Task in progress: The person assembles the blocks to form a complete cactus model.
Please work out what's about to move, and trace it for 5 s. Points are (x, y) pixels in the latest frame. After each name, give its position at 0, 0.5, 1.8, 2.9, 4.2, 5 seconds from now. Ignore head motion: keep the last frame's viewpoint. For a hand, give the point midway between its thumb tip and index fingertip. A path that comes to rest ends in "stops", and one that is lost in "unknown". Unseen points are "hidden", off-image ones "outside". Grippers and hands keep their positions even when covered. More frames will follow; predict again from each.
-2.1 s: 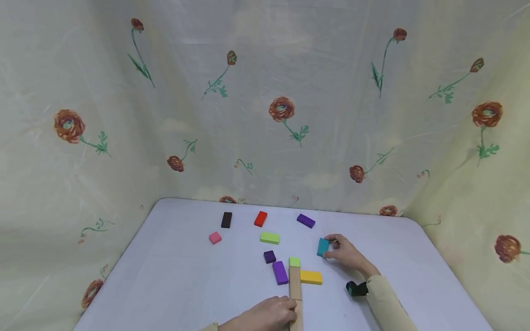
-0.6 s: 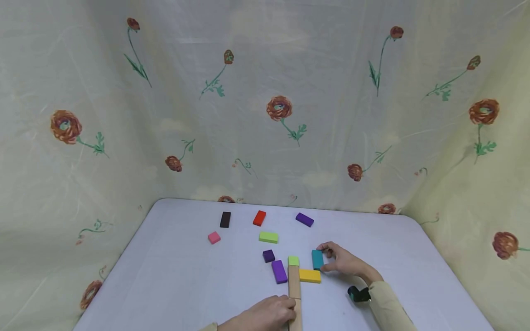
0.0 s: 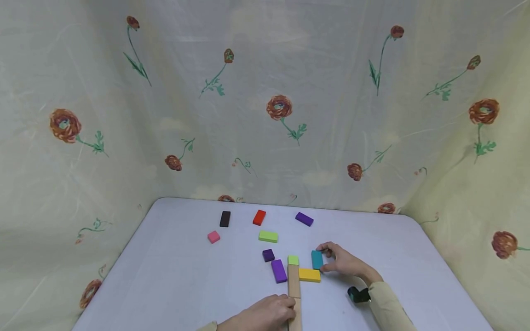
dark purple rectangular block: (304, 219) (304, 219) (304, 219) (304, 220) (310, 227) (316, 229)
right hand: (320, 253) (320, 253) (323, 225) (312, 217) (315, 222) (318, 226)

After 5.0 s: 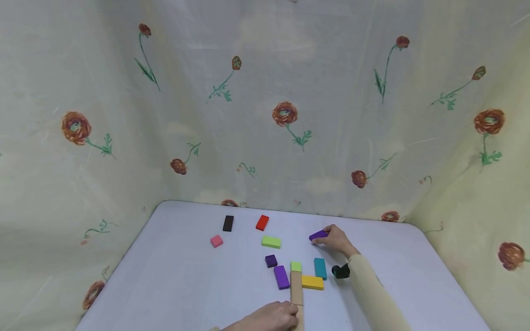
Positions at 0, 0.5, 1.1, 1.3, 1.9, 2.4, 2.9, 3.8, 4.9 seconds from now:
dark purple rectangular block: (319, 235) (320, 238) (322, 241) (321, 242) (320, 247) stops
right hand: (321, 232) (322, 233) (324, 236) (323, 236) (322, 240) (321, 242) (321, 243) (329, 233) (324, 250)

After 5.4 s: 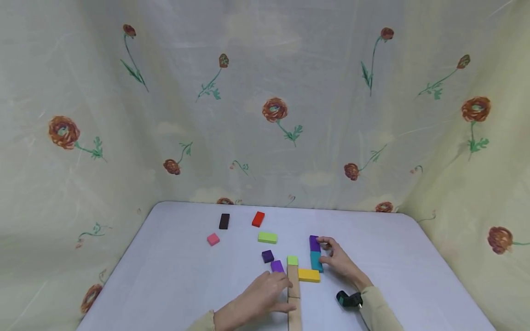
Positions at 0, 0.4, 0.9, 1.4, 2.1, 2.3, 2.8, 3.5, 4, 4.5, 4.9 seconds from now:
bright purple rectangular block: (277, 268) (277, 268) (279, 270) (277, 263) (279, 249) (281, 246) (286, 243) (290, 246) stops
left hand: (298, 290) (283, 262) (284, 265) (283, 258) (284, 242) (285, 240) (291, 237) (295, 239) (296, 241) (296, 242) (293, 233)

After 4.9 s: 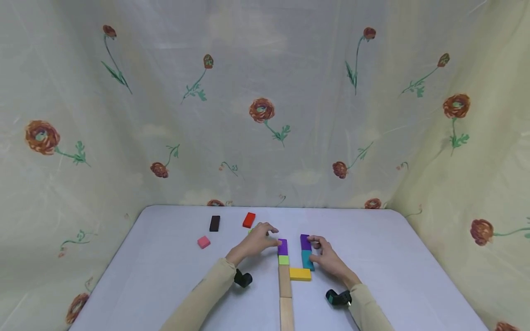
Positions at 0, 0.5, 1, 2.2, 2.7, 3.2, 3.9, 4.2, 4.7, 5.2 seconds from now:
lime green rectangular block: (258, 234) (258, 234) (258, 233) (258, 231) (258, 231) (261, 230) (274, 228) (278, 228) (282, 230) (282, 231)
left hand: (284, 233) (268, 223) (263, 225) (263, 227) (263, 226) (266, 225) (278, 224) (282, 224) stops

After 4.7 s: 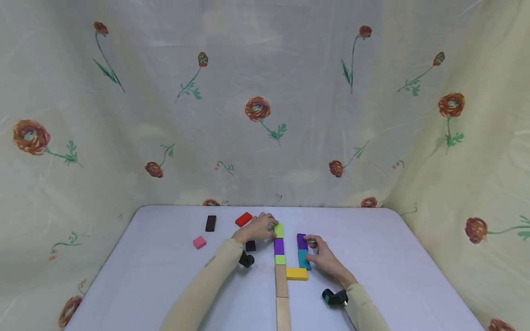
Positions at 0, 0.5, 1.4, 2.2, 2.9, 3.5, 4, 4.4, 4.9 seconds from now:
small dark purple square block: (250, 246) (250, 246) (250, 246) (251, 246) (251, 245) (259, 233) (266, 224) (271, 220) (277, 219)
left hand: (282, 225) (282, 226) (274, 224) (258, 238) (257, 239) (265, 228) (271, 219) (276, 215) (280, 214)

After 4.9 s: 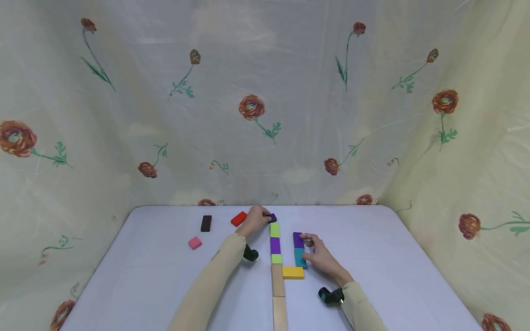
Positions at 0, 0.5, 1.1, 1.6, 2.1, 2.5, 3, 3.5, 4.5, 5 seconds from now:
red rectangular block: (238, 219) (238, 219) (238, 219) (238, 219) (238, 219) (238, 219) (240, 220) (240, 238) (245, 248) (241, 252)
left hand: (276, 213) (278, 214) (278, 215) (276, 212) (262, 208) (250, 212) (249, 216) (251, 233) (249, 242) (253, 232)

